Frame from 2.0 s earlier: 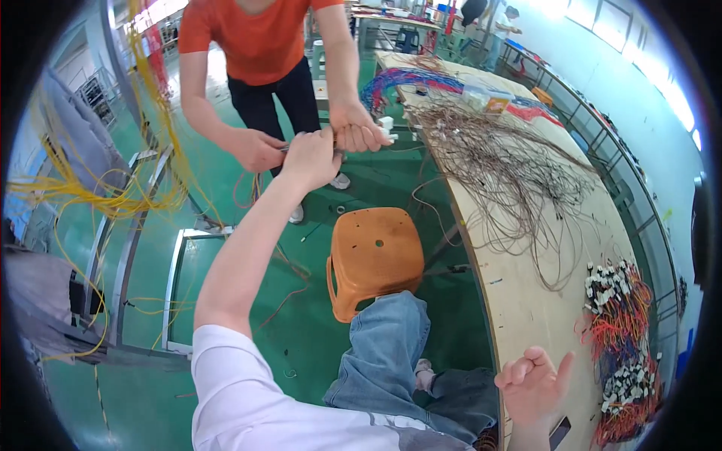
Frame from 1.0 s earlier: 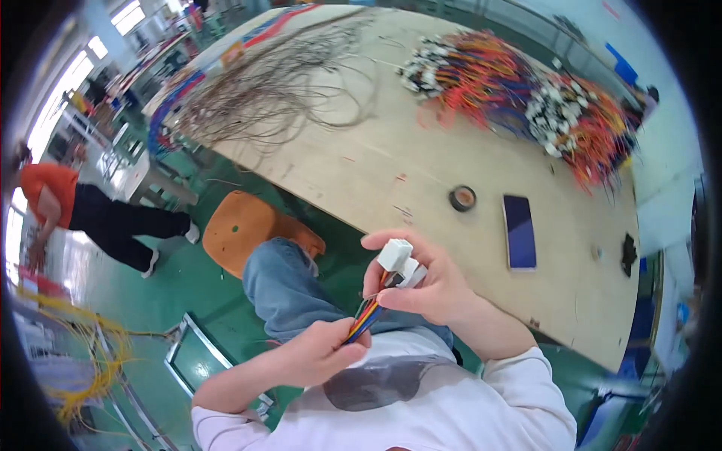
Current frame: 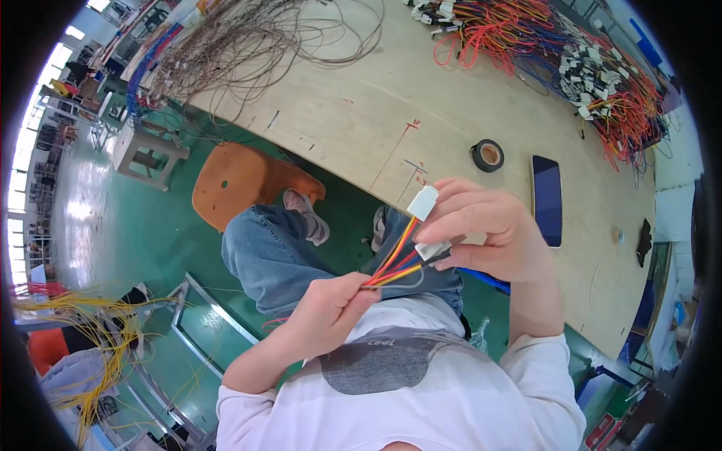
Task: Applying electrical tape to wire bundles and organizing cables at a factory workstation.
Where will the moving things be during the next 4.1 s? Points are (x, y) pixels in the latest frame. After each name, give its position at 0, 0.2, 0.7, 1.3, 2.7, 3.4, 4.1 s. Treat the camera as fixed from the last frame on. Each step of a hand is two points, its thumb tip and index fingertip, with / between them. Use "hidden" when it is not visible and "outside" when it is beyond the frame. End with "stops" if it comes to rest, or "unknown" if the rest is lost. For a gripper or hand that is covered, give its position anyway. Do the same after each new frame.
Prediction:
multicolored wire harness with white connectors: (397, 257) (385, 238) (355, 222) (320, 225) (427, 181) (422, 191) (416, 201)
left hand: (372, 293)/(374, 287) (360, 287)/(366, 287) (349, 258)/(353, 258) (331, 235)/(337, 244) (415, 192)/(429, 208) (417, 207)/(425, 210) (404, 222)/(411, 227)
right hand: (443, 268)/(431, 243) (435, 229)/(425, 206) (399, 201)/(395, 181) (383, 215)/(372, 206) (451, 167)/(445, 156) (431, 171)/(431, 161) (443, 163)/(443, 155)

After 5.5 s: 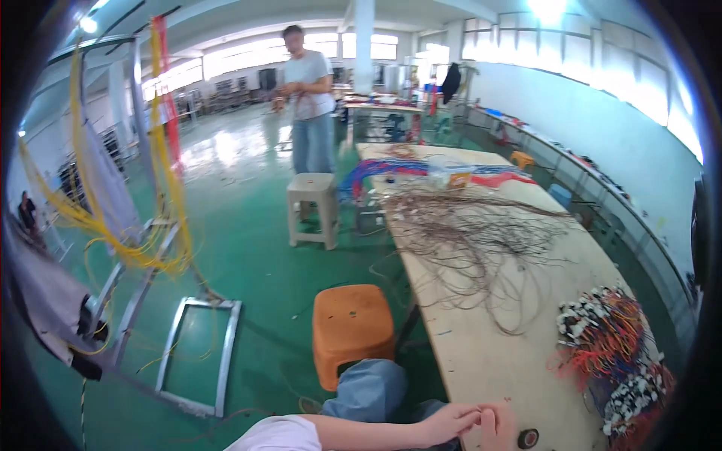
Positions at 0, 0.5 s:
multicolored wire harness with white connectors: (478, 414) (469, 396)
left hand: (487, 417)/(489, 423) (471, 402)/(476, 407)
right hand: (492, 412)/(489, 413) (682, 191)/(681, 196)

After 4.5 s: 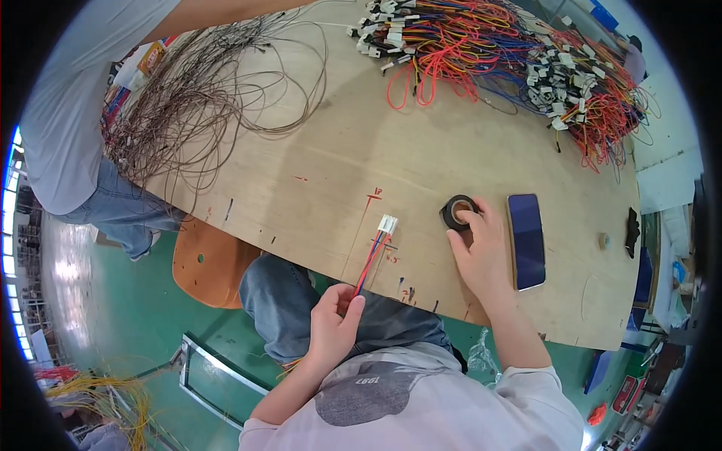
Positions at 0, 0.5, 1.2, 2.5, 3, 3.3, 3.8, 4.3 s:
multicolored wire harness with white connectors: (369, 263) (383, 234) (381, 250) (381, 249) (383, 251) (388, 232) (391, 240) (385, 239)
black electrical tape roll: (460, 212) (459, 209) (432, 271) (406, 277) (443, 270) (443, 257) (431, 272) (420, 275)
left hand: (362, 300)/(357, 294) (408, 297)/(393, 255) (386, 284)/(377, 238) (387, 270)/(382, 266) (402, 276)/(394, 278) (388, 235)/(391, 246) (384, 240)/(382, 246) (379, 242)/(374, 247)
right hand: (456, 237)/(464, 216) (455, 232)/(464, 216) (456, 236)/(429, 254) (418, 289)/(416, 258) (428, 270)/(431, 262) (426, 248)/(436, 256) (408, 254)/(416, 266) (397, 252)/(405, 269)

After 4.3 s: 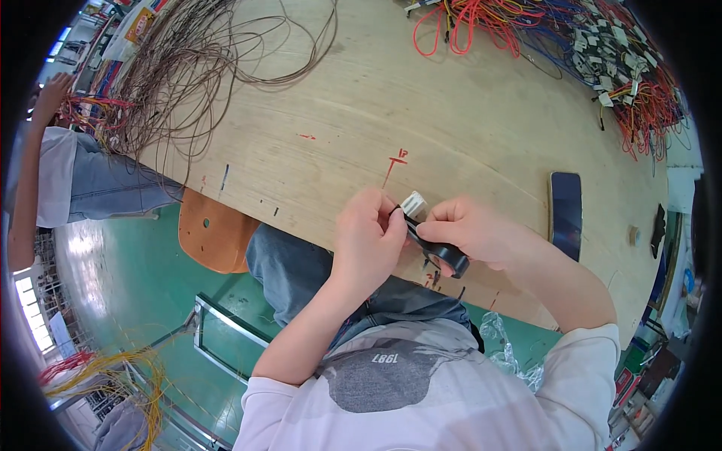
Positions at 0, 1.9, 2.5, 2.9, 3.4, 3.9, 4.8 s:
multicolored wire harness with white connectors: (407, 210) (438, 245) (372, 200) (343, 234) (378, 194) (377, 195) (383, 192)
black electrical tape roll: (447, 258) (447, 275) (422, 247) (410, 257) (406, 247) (402, 242) (417, 235)
left hand: (400, 213)/(395, 219) (429, 249)/(423, 250) (366, 211)/(368, 216) (354, 193)/(352, 203) (366, 195)/(355, 203) (364, 193)/(354, 201) (373, 195)/(365, 192)
right hand: (422, 229)/(430, 248) (452, 275)/(445, 267) (399, 227)/(408, 229) (393, 229)/(402, 236) (384, 211)/(397, 227) (382, 207)/(391, 221) (390, 188)/(400, 216)

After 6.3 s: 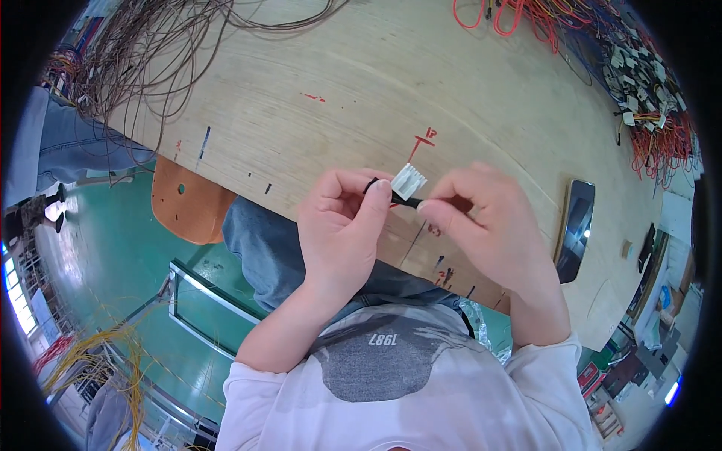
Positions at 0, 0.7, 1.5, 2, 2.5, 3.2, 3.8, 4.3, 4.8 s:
multicolored wire harness with white connectors: (400, 191) (414, 201) (417, 211) (413, 221) (425, 211) (387, 264) (398, 327) (408, 316) (384, 344)
black electrical tape roll: (460, 207) (444, 217) (441, 232) (437, 239) (435, 246) (400, 273) (350, 285) (315, 339) (360, 412)
left hand: (381, 183)/(379, 185) (399, 202)/(393, 198) (409, 210)/(403, 201) (404, 194)/(408, 209) (438, 222)/(420, 206) (420, 286)/(383, 223) (356, 359)/(372, 209) (365, 400)/(351, 312) (380, 398)/(365, 393)
right hand: (433, 212)/(446, 212) (427, 194)/(424, 190) (426, 200)/(428, 203) (431, 210)/(435, 214) (440, 207)/(446, 209) (405, 261)/(417, 256) (408, 334)/(417, 323) (405, 327)/(419, 315) (399, 330)/(399, 326)

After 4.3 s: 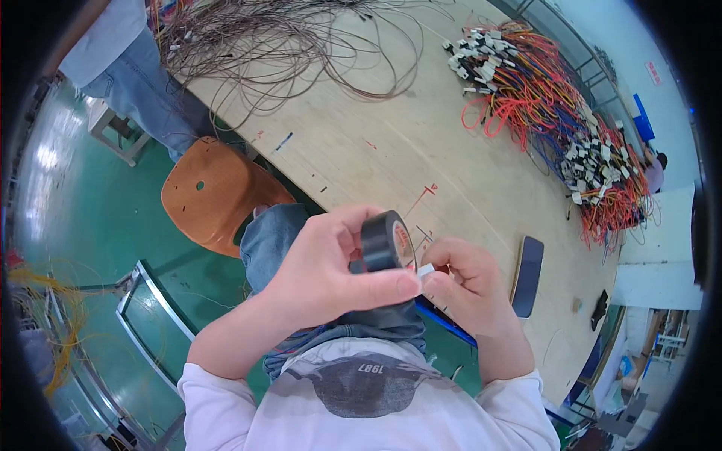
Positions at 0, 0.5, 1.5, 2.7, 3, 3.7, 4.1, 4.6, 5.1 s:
multicolored wire harness with white connectors: (424, 275) (412, 286) (389, 273) (406, 299) (416, 291) (400, 273) (397, 263) (403, 277) (416, 274)
black electrical tape roll: (388, 245) (388, 348) (426, 320) (387, 264) (379, 306) (403, 305) (387, 280) (369, 251) (398, 282)
left hand: (421, 283)/(409, 236) (400, 344)/(403, 311) (435, 326)/(419, 296) (405, 268)/(403, 250) (384, 322)/(392, 262) (411, 290)/(386, 286) (383, 281)/(382, 271) (385, 279)/(382, 235) (390, 295)/(376, 286)
right hand: (423, 280)/(430, 278) (426, 269)/(421, 275) (412, 250)/(406, 265) (408, 301)/(425, 290) (419, 280)/(429, 287) (403, 258)/(421, 272) (382, 257)/(391, 255) (391, 274)/(399, 269) (388, 267)/(396, 261)

